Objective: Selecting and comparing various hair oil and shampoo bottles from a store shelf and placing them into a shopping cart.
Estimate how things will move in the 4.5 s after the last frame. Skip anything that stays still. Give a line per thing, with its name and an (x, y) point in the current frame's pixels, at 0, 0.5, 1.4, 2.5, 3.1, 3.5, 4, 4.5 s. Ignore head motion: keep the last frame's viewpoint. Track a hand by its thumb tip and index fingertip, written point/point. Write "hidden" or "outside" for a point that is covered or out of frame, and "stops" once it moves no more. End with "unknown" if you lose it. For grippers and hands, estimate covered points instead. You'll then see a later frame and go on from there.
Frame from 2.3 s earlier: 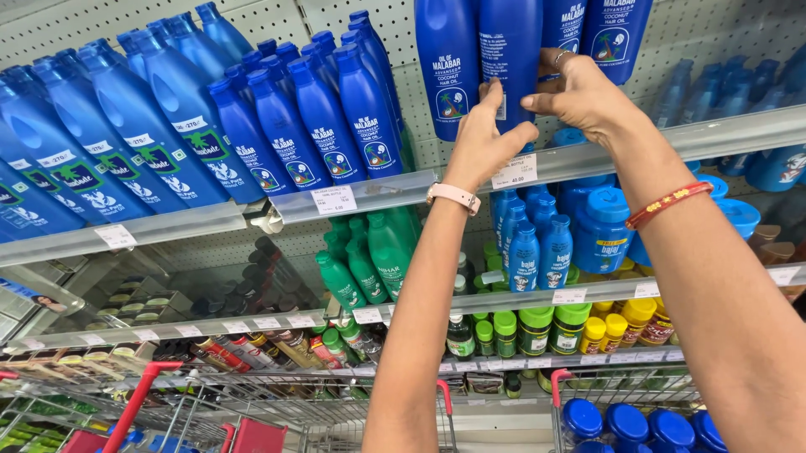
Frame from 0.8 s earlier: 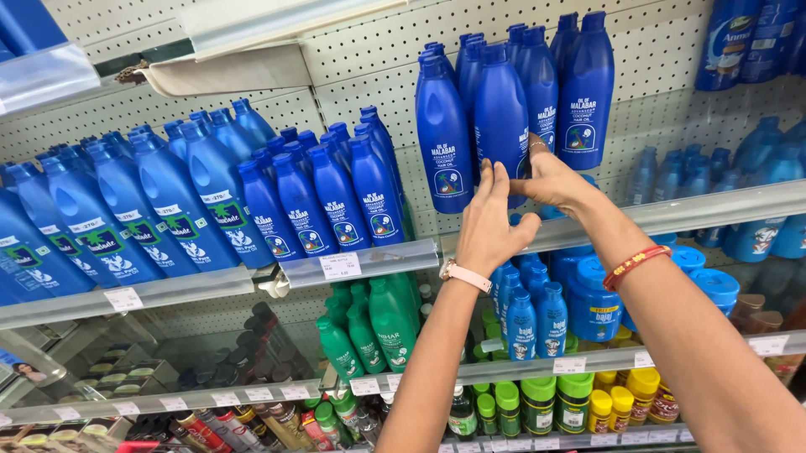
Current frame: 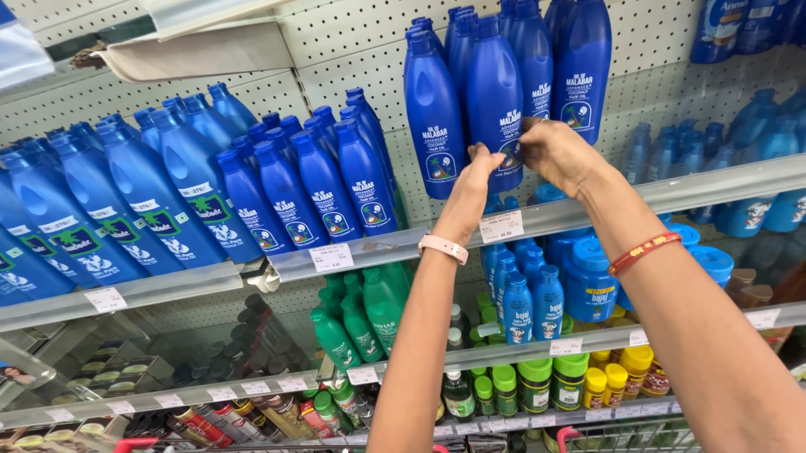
blue Malabar hair oil bottle: (495, 103) (489, 108) (485, 113) (484, 118) (478, 177) stops
left hand: (491, 150)/(489, 151) (496, 164)/(481, 148) (480, 161)/(480, 149) (484, 167)/(470, 151) (534, 224)/(515, 184) (608, 437)/(597, 397) outside outside
right hand: (519, 141)/(502, 126) (535, 131)/(505, 131) (528, 140)/(508, 143) (532, 138)/(510, 134) (561, 206)/(554, 182) (640, 418)/(640, 393) outside outside

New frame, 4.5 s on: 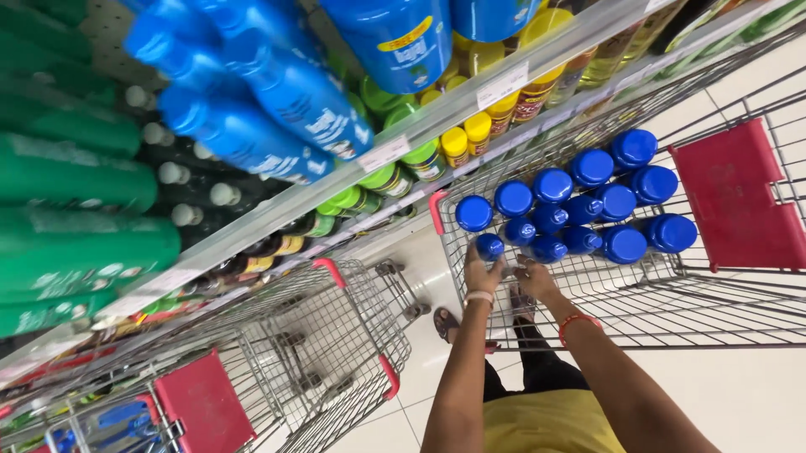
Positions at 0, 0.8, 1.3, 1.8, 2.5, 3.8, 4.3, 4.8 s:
blue Malabar hair oil bottle: (489, 248) (498, 267) (494, 268) (488, 271) (411, 221) hidden hidden hidden
left hand: (502, 257)/(473, 238) (522, 262)/(481, 260) unknown
right hand: (514, 270)/(518, 257) (504, 267)/(499, 255) unknown

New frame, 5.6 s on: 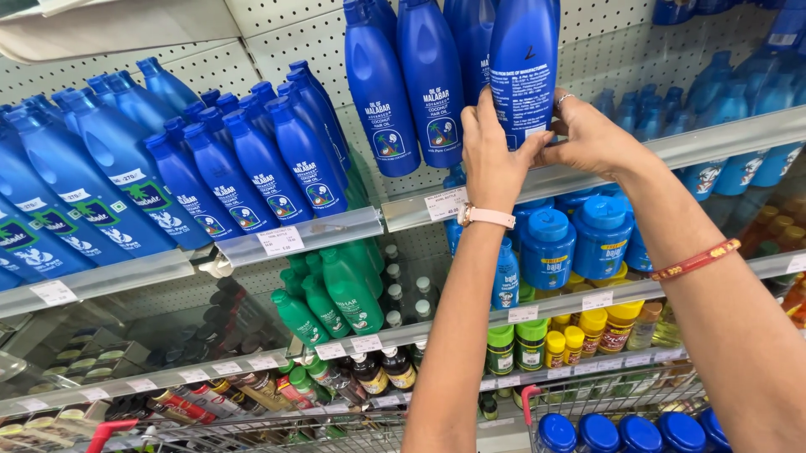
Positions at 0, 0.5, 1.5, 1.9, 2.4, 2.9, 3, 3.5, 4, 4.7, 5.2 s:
blue Malabar hair oil bottle: (523, 65) (518, 77) (508, 66) (508, 71) (512, 75) (505, 75) (505, 74) (501, 74) (490, 78) (492, 78) (489, 86)
left hand: (552, 135)/(486, 84) (533, 133)/(484, 99) (541, 157)/(540, 123) (542, 163)/(528, 124) (541, 163)/(519, 122) (535, 155)/(494, 120) (533, 154)/(488, 120) (527, 157)/(478, 128) (524, 160)/(489, 131) stops
right hand: (529, 164)/(525, 100) (529, 165)/(533, 105) (526, 146)/(517, 100) (520, 147)/(516, 104) (518, 143)/(529, 95) (521, 145)/(533, 104) (518, 141)/(535, 103) (517, 141)/(540, 100) (502, 136)/(530, 104) stops

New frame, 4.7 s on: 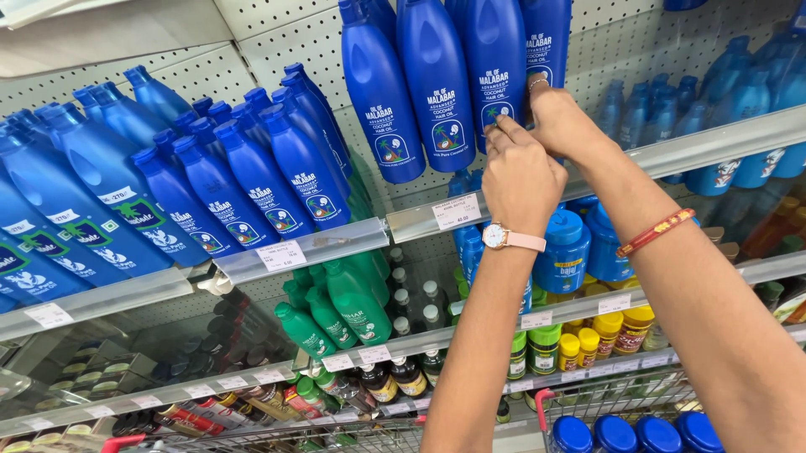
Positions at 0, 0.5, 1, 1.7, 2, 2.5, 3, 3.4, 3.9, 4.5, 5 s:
blue Malabar hair oil bottle: (496, 65) (493, 74) (497, 75) hidden hidden hidden hidden hidden hidden hidden (471, 89)
left hand: (536, 155)/(495, 116) (535, 154)/(495, 118) (529, 146)/(496, 106) (518, 183)/(517, 155) (582, 371)/(582, 346) outside outside outside outside outside outside/(627, 430)
right hand: (508, 123)/(533, 87) (505, 128)/(531, 90) (540, 132)/(554, 67) (589, 240)/(589, 203) (632, 378)/(631, 350) outside outside outside outside outside outside

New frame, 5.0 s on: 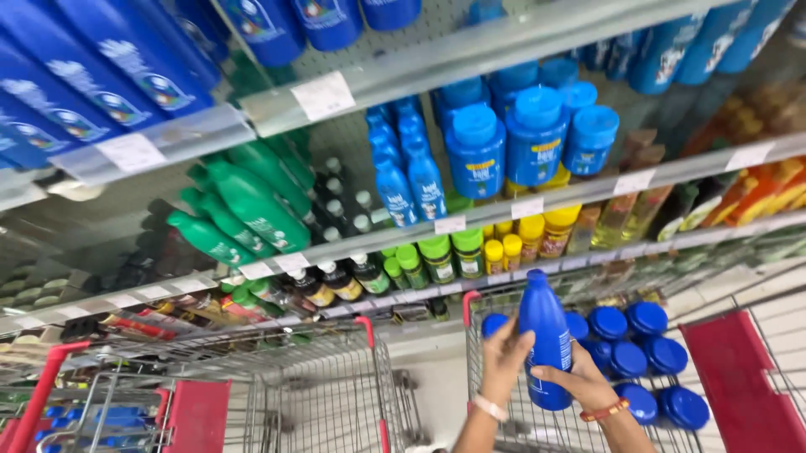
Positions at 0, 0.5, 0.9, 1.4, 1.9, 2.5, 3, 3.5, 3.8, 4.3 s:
blue Malabar hair oil bottle: (545, 342) (537, 286) (603, 92) outside outside outside outside outside outside outside
left hand: (534, 336)/(527, 309) (532, 320)/(502, 271) (587, 238)/(510, 116) outside outside outside (489, 10)/outside (494, 15)/outside (499, 20)/outside (493, 9)/outside
right hand: (536, 371)/(539, 335) (544, 308)/(535, 277) (580, 193)/(578, 97) outside outside outside outside outside outside outside

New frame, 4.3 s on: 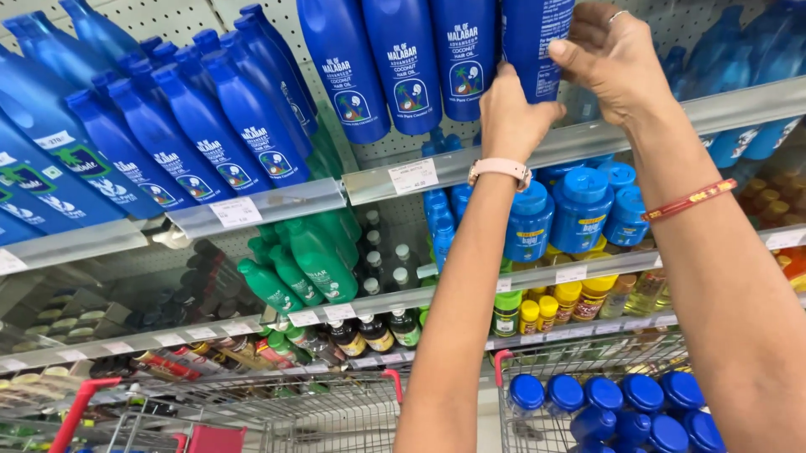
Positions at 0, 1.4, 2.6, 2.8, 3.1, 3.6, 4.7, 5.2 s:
blue Malabar hair oil bottle: (536, 35) (546, 22) (550, 19) (547, 16) (545, 15) (548, 13) (552, 88) hidden
left hand: (564, 107)/(522, 68) (501, 41)/(518, 55) (492, 27)/(511, 45) (492, 29)/(507, 42) (489, 33)/(506, 41) (506, 40)/(521, 66) (520, 64)/(512, 64) (568, 348)/(565, 328)
right hand: (547, 56)/(555, 14) (549, 50)/(562, 4) outside/(551, 6) outside outside outside unknown

